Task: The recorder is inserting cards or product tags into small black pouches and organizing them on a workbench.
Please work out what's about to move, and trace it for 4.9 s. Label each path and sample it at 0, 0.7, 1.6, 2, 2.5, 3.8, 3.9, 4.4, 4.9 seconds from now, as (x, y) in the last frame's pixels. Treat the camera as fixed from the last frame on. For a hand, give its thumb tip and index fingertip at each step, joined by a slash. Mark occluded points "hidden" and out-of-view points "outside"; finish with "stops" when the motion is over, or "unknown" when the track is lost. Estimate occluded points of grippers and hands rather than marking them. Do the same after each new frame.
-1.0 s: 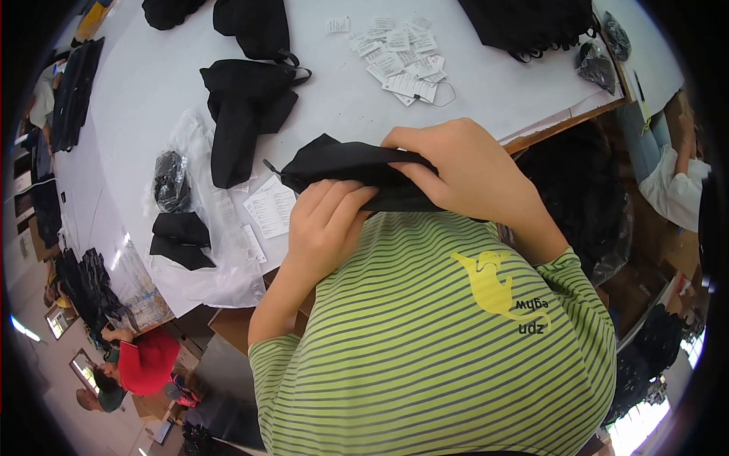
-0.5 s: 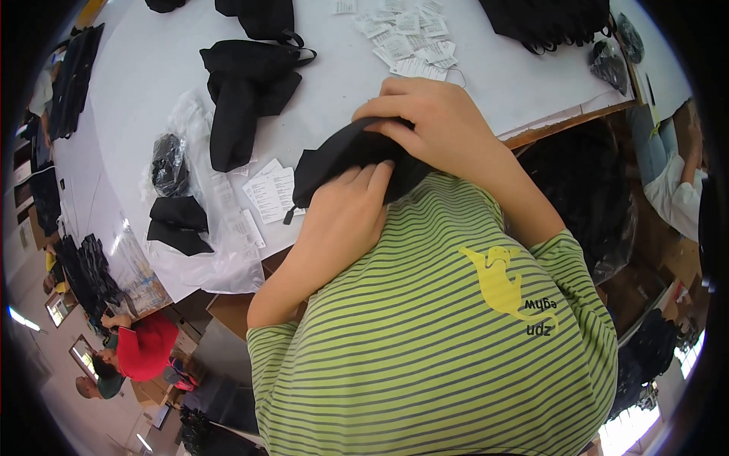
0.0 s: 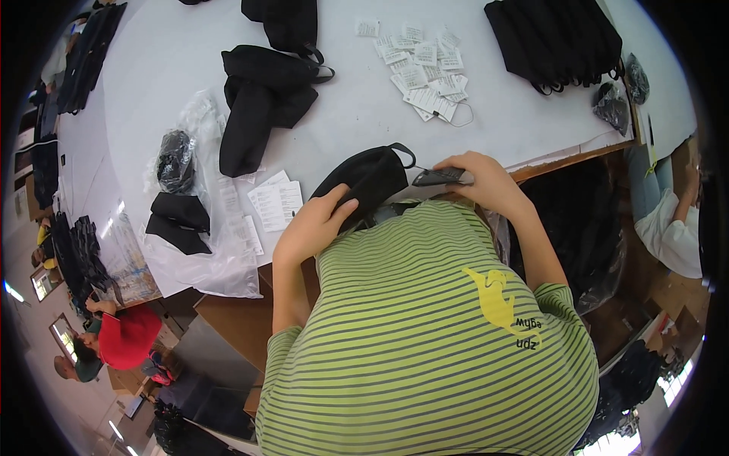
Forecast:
black zippered pouch with loop: (362, 182) (377, 184) (392, 180) (399, 181) (404, 176) (347, 116) (340, 110) (324, 126) (340, 121)
small flat gray packet: (442, 177) (442, 94) hidden hidden hidden hidden hidden hidden hidden
left hand: (356, 203)/(349, 194) (380, 208)/(371, 203) (393, 205)/(395, 191) (399, 202)/(402, 190) (415, 115)/(412, 100) (324, 124)/(345, 104) (328, 125)/(346, 100) (337, 143)/(343, 111) (350, 136)/(333, 108)
right hand: (446, 190)/(445, 166) (453, 71)/(434, 89) (402, 176)/(424, 169) (402, 170)/(406, 165) (431, 200)/(442, 186) (404, 152)/(411, 142) (412, 151)/(414, 145) (392, 151)/(396, 145) (417, 114)/(416, 135)

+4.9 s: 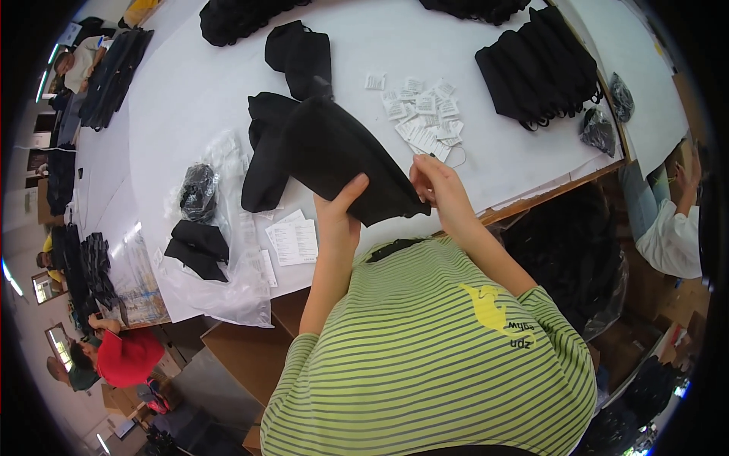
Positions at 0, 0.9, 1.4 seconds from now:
black zippered pouch with loop: (351, 163) (329, 169) (329, 154)
left hand: (360, 175)/(345, 152) (322, 156)/(340, 155) (305, 159)/(322, 140)
right hand: (416, 157)/(416, 175) (376, 202)/(382, 197) (383, 187)/(379, 157)

